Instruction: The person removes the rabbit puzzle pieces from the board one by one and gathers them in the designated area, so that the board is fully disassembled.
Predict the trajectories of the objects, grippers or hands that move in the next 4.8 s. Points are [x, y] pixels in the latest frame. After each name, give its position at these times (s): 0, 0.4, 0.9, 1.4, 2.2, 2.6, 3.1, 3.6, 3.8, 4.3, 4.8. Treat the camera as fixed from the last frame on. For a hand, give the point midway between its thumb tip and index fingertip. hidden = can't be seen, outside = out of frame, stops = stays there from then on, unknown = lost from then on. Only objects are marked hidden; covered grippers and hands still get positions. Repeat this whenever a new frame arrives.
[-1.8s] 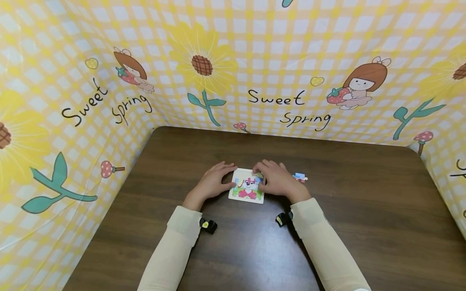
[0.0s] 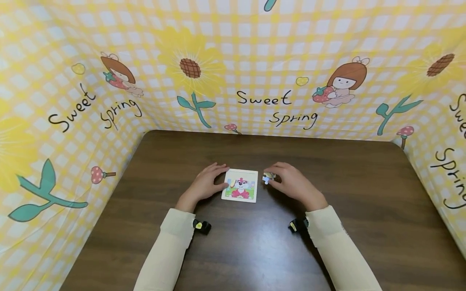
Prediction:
blue and yellow corner puzzle piece: [268, 178] [293, 178] [308, 177] stops
right hand: [258, 176] [285, 176] [300, 174] [299, 175] [299, 175] [299, 176] [296, 171] [273, 173] [260, 175] [235, 180] [228, 182]

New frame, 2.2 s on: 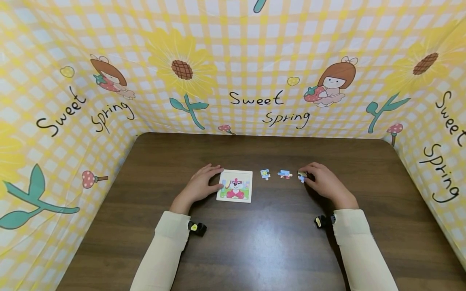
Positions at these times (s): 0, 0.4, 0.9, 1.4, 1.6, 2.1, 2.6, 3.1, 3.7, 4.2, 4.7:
right hand: [293, 175] [293, 175] [290, 170] [267, 172] [254, 175] [230, 180] [222, 183] stops

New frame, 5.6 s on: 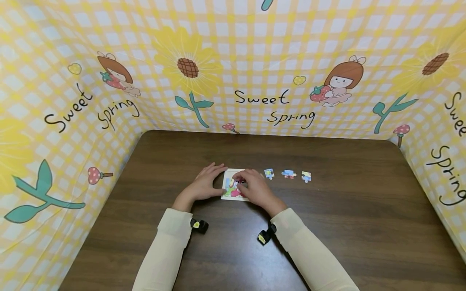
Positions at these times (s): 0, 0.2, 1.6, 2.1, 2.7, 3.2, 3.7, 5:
blue and yellow edge puzzle piece: [229, 183] [229, 183] [230, 183] [230, 183] [231, 179] [238, 180] [257, 189] [269, 189]
right hand: [228, 181] [228, 181] [227, 181] [227, 181] [227, 179] [235, 179] [253, 187] [265, 188]

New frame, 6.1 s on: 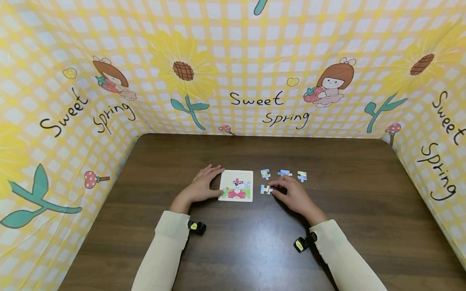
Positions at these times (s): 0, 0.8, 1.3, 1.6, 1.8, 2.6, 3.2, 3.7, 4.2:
right hand: [262, 188] [262, 187] [262, 182] [250, 175] [239, 173] [226, 179] [230, 183] stops

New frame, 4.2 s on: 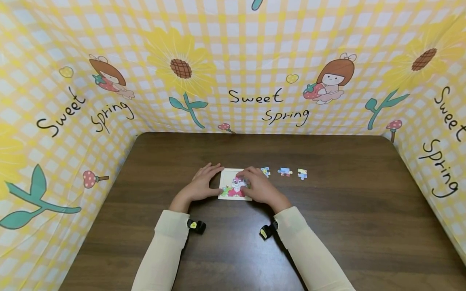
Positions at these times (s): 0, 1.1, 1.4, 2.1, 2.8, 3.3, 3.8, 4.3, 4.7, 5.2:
rabbit face puzzle piece: [237, 183] [237, 182] [237, 182] [238, 181] [257, 187] [280, 189] [282, 190] stops
right hand: [231, 181] [232, 179] [232, 179] [232, 177] [251, 182] [274, 185] stops

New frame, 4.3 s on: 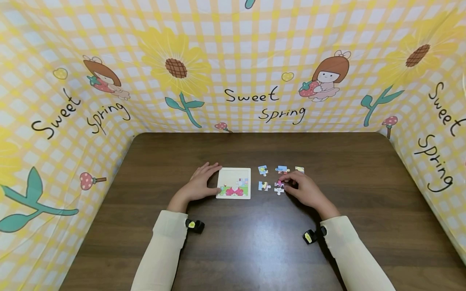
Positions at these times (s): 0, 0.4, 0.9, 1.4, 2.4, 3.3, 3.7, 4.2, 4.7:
right hand: [274, 183] [274, 183] [273, 181] [253, 181] [235, 182] [236, 183] stops

